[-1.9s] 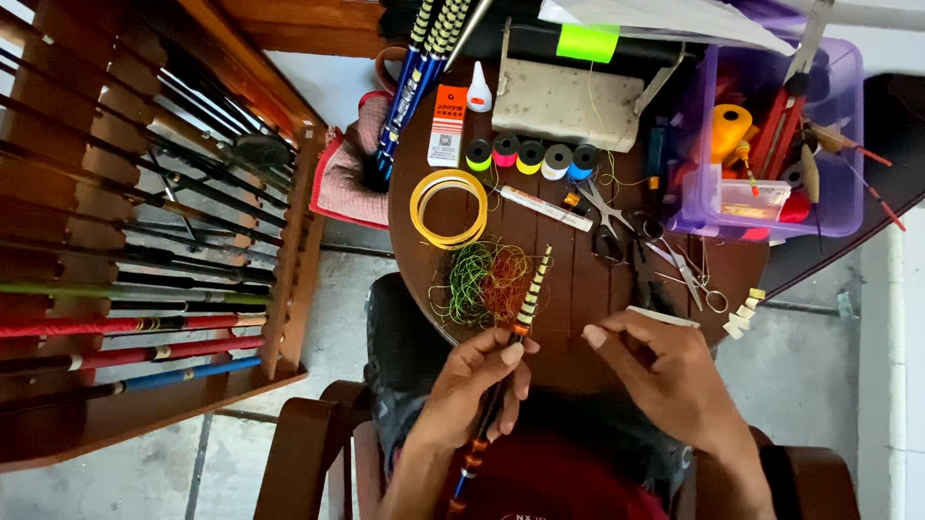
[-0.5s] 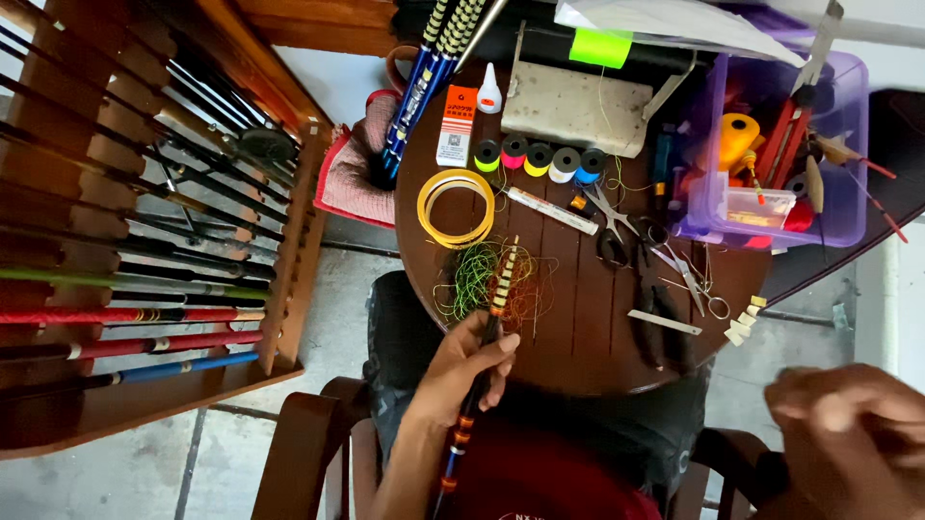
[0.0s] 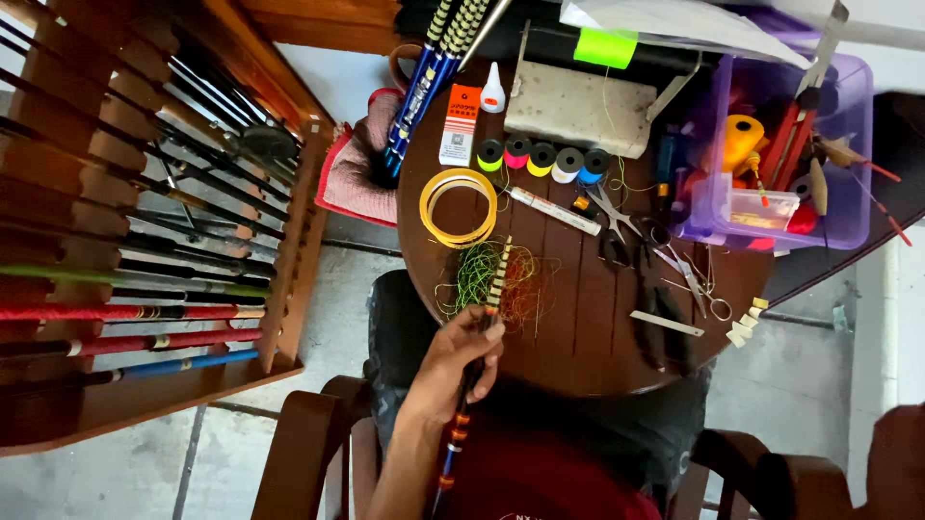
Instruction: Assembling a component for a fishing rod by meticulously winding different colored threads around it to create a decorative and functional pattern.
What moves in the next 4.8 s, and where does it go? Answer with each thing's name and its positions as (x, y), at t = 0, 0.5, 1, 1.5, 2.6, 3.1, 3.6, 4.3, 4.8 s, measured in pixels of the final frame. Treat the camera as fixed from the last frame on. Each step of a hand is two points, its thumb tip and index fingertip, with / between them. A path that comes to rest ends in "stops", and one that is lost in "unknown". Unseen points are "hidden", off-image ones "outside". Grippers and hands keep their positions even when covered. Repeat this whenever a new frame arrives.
telescopic fishing rod with striped tip and orange bands: (468, 381) (441, 381) (442, 385) (432, 386) (468, 389) (512, 405) (515, 402) (507, 400) (440, 375)
flat silver cutter blade: (668, 322) (668, 322) (668, 322) (668, 322) (658, 313) (575, 352) (558, 353) (596, 330) (656, 315)
left hand: (498, 329)/(500, 323) (468, 323)/(477, 314) (473, 328)/(474, 334) (457, 348)/(456, 353) (505, 344)/(499, 350) (562, 376)/(551, 383) (564, 380)/(581, 365) (558, 376)/(549, 376) (478, 322)/(478, 325)

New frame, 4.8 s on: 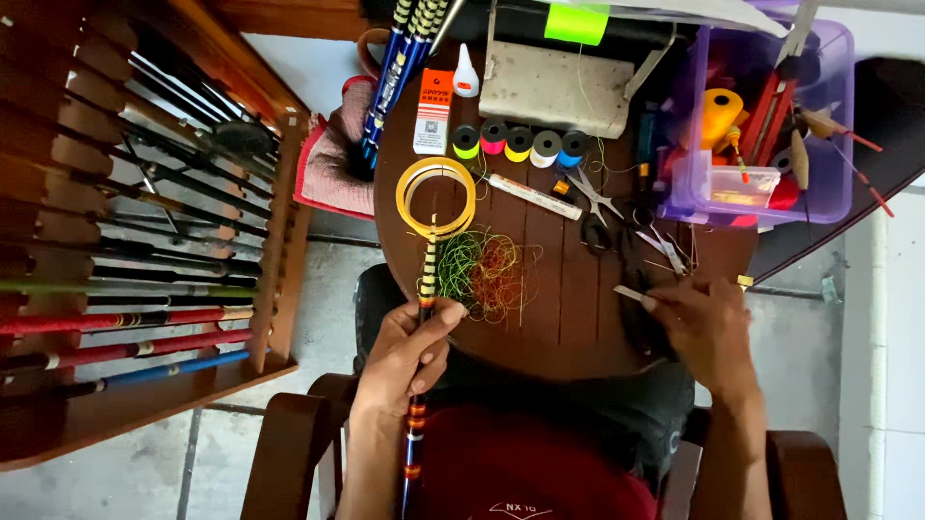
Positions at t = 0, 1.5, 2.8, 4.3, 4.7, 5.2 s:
telescopic fishing rod with striped tip and orange bands: (419, 370) (407, 368) (479, 382) stops
left hand: (456, 313)/(457, 317) (426, 315)/(429, 307) (498, 336)/(514, 336) (511, 340)/(510, 340) (521, 349)/(509, 336) (512, 345)/(501, 335)
right hand: (649, 300)/(651, 292) (495, 288)/(473, 279) (530, 313)/(532, 266) (518, 317)/(521, 324) (530, 319)/(529, 331) (572, 318)/(575, 314)

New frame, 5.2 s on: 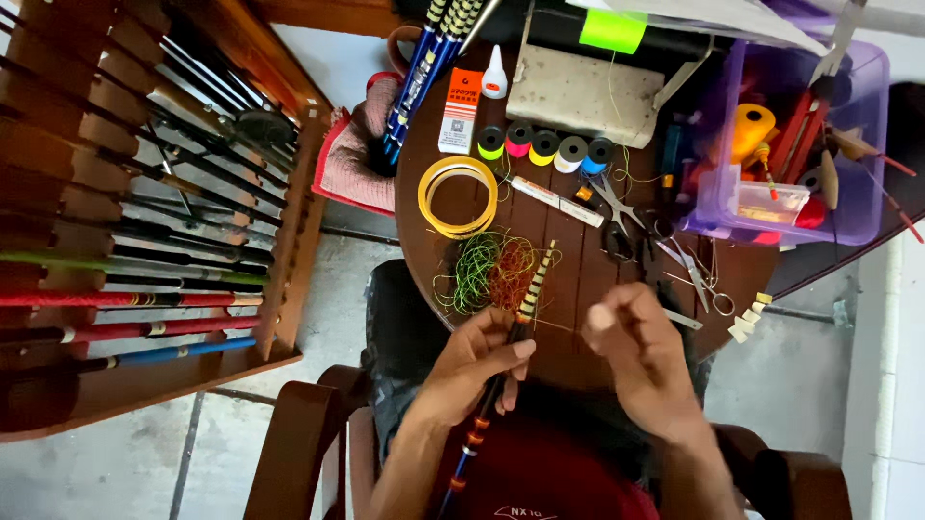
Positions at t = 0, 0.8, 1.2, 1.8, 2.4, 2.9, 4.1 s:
thin gold thread strand: (561, 326) (528, 327) (549, 331) (555, 314) (551, 322) (571, 331) hidden
left hand: (531, 348)/(520, 338) (531, 356)/(528, 346) (537, 350)/(534, 347) (537, 341)/(536, 330) (540, 348)/(523, 344) (520, 330)/(506, 327) (488, 311)/(504, 304)
right hand: (595, 325)/(598, 321) (535, 328)/(542, 343) (574, 335)/(566, 345) (575, 315)/(576, 317) (586, 334)/(576, 349) (630, 351)/(620, 359) (545, 313)/(569, 297)

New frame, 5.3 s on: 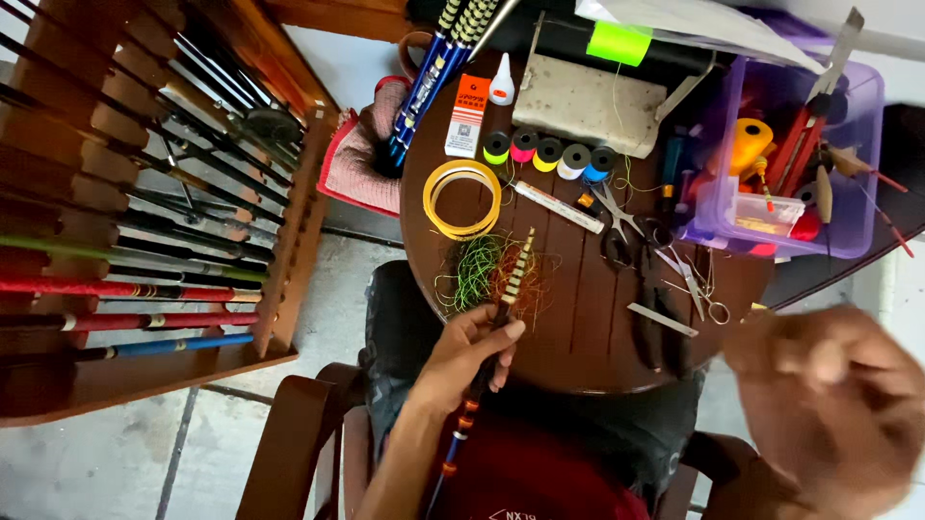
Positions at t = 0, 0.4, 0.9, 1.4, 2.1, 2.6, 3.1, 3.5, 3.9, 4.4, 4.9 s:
telescopic fishing rod with striped tip and orange bands: (483, 371) (450, 358) (450, 362) (488, 364) (536, 326) (506, 375) (503, 385) (499, 384) (514, 382) stops
flat silver cutter blade: (663, 319) (663, 319) (663, 319) (663, 319) (663, 319) (663, 319) (663, 319) (631, 326) (595, 334) (566, 330) (567, 334)
left hand: (521, 328)/(518, 331) (475, 307)/(468, 322) (463, 308)/(465, 313) (509, 320)/(515, 322) (496, 421)/(479, 418) (524, 328)/(526, 337) (533, 349)/(524, 341) (521, 342)/(522, 341) (541, 358)/(530, 346) (544, 363)/(536, 349) (548, 368)/(536, 354)
right hand: (820, 366)/(784, 368) (890, 399)/(855, 369) (546, 301)/(545, 290) (520, 304)/(514, 304) (578, 248)/(560, 252) (538, 315)/(531, 323) (669, 309)/(666, 296) (664, 324)/(664, 318) (600, 344)/(595, 350) (580, 336)/(564, 337) (580, 341)/(563, 341)

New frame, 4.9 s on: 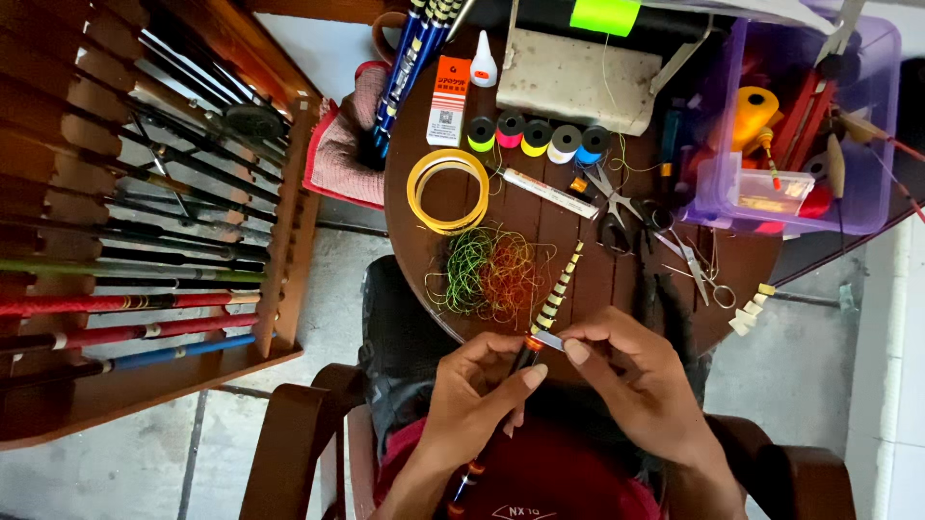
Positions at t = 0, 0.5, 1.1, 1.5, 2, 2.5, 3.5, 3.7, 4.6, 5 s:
telescopic fishing rod with striped tip and orange bands: (509, 393) (508, 394) (510, 394) (506, 392) (503, 388) (519, 388) (520, 343) (520, 326) (516, 321) (509, 334)
flat silver cutter blade: (555, 342) (554, 342) (554, 340) (636, 295) (650, 301) (669, 311) stops
left hand: (540, 374)/(527, 358) (540, 372)/(527, 353) (545, 374)/(534, 350) (533, 365)/(529, 345) (524, 355)/(527, 337) (549, 360)/(542, 331) (562, 319)/(544, 310) (542, 294)/(540, 317) (536, 291)/(540, 284) (547, 319)/(538, 311)
right hand: (571, 346)/(554, 346) (570, 350)/(556, 344) (568, 349)/(551, 349) (650, 306)/(644, 298) (667, 309)/(659, 303) (570, 340)/(562, 308) (578, 284)/(568, 291) (580, 260)/(569, 282) (575, 260)/(564, 259) (556, 302)/(554, 315)

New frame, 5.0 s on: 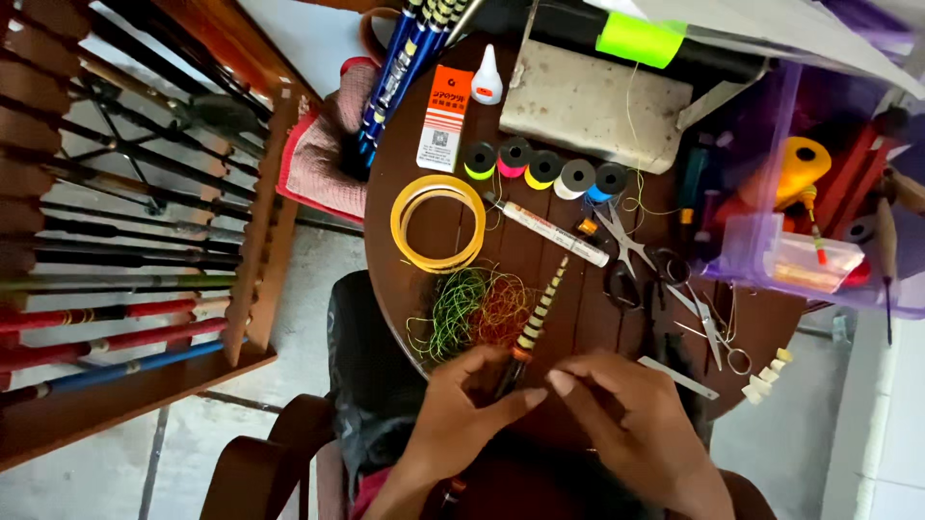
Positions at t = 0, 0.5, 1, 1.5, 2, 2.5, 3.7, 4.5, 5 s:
telescopic fishing rod with striped tip and orange bands: (496, 403) (497, 425) (495, 428) (496, 428) (493, 427) (484, 421) (466, 413) stops
thin gold thread strand: hidden (546, 391) (545, 384) (550, 386) (553, 400) (561, 416) hidden hidden hidden
left hand: (542, 391)/(531, 375) (522, 396)/(517, 401) (517, 395)/(538, 400) (515, 396)/(537, 398) (535, 406)/(520, 408) (517, 399)/(503, 398) (499, 379)/(508, 381) (495, 378)/(502, 367) (490, 375)/(500, 372)
right hand: (555, 379)/(551, 388) (569, 396)/(563, 416) (566, 389)/(558, 400) (580, 391)/(572, 402) (587, 420)/(581, 439) (620, 450)/(608, 457) (816, 501)/(809, 484) unknown

